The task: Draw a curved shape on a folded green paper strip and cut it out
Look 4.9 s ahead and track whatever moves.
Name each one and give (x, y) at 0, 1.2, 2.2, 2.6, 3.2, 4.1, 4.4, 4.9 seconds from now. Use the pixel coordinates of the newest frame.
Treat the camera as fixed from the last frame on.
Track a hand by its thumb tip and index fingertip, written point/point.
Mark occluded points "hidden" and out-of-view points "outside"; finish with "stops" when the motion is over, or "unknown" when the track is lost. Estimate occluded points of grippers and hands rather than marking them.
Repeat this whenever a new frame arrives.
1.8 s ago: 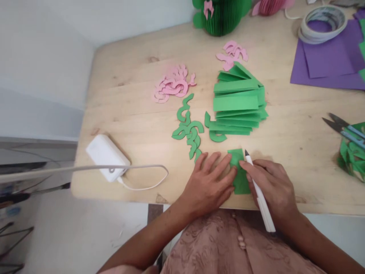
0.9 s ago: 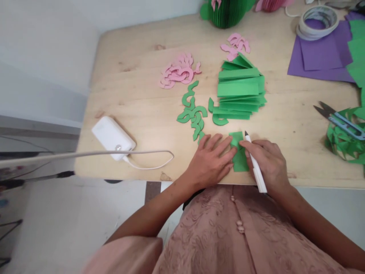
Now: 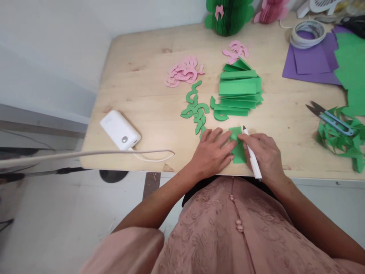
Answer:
white pen: (252, 155) (275, 149) (274, 150) (276, 151) (277, 152) (278, 152) (278, 152) (274, 164)
right hand: (245, 147)/(237, 136) (251, 145)/(250, 147) (251, 145)/(250, 148) (252, 145)/(250, 149) (253, 146)/(252, 150) (253, 147)/(252, 151) (254, 147)/(252, 152) (254, 154)/(249, 144)

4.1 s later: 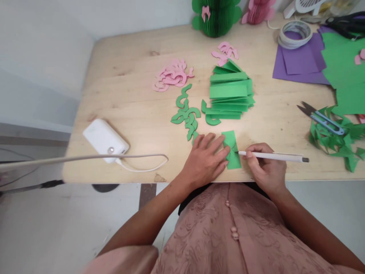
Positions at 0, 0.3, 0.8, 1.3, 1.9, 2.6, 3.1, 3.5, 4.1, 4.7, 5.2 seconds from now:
white pen: (273, 157) (272, 157) (269, 170) (251, 178) (250, 178) (250, 178) (258, 177) (275, 165) (273, 161) stops
right hand: (247, 152)/(246, 156) (248, 152)/(247, 157) (249, 159)/(243, 149) (240, 166)/(232, 156) (240, 166)/(233, 157) (241, 166)/(234, 157) (244, 165)/(238, 155) (250, 157)/(248, 155) stops

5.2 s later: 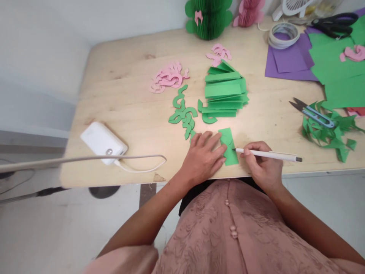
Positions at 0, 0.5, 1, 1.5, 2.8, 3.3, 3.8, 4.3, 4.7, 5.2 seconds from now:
white pen: (267, 155) (267, 155) (268, 155) (268, 155) (263, 151) (262, 151) (263, 152) (265, 153) (268, 152) (269, 162)

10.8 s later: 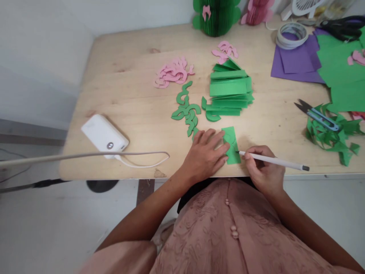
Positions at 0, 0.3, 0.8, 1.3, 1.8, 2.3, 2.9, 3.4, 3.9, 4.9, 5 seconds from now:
white pen: (272, 160) (272, 161) (273, 160) (274, 160) (272, 160) (271, 161) (271, 161) (273, 161) (277, 162) (265, 170) (265, 171)
right hand: (245, 154)/(246, 156) (245, 154)/(246, 156) (245, 154)/(246, 156) (246, 154)/(246, 156) (244, 154)/(245, 157) (245, 155)/(245, 156) (244, 155)/(245, 158) (245, 155)/(246, 157) (249, 156)/(249, 157) (239, 165)/(239, 166) (238, 166)/(239, 165)

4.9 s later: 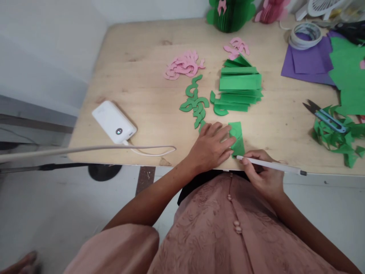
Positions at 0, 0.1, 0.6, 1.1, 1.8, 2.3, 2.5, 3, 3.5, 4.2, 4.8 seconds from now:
white pen: (270, 164) (269, 165) (268, 165) (270, 164) (272, 164) (278, 168) (266, 173) (253, 172) (273, 172) (276, 166) (275, 165)
right hand: (243, 159)/(244, 160) (243, 159)/(243, 159) (243, 159)/(243, 160) (244, 158)/(244, 159) (246, 157)/(246, 159) (249, 158)/(248, 154) (248, 159)/(243, 150) (246, 162)/(236, 152) (251, 158)/(245, 146) (249, 156)/(246, 159) (249, 157)/(246, 160)

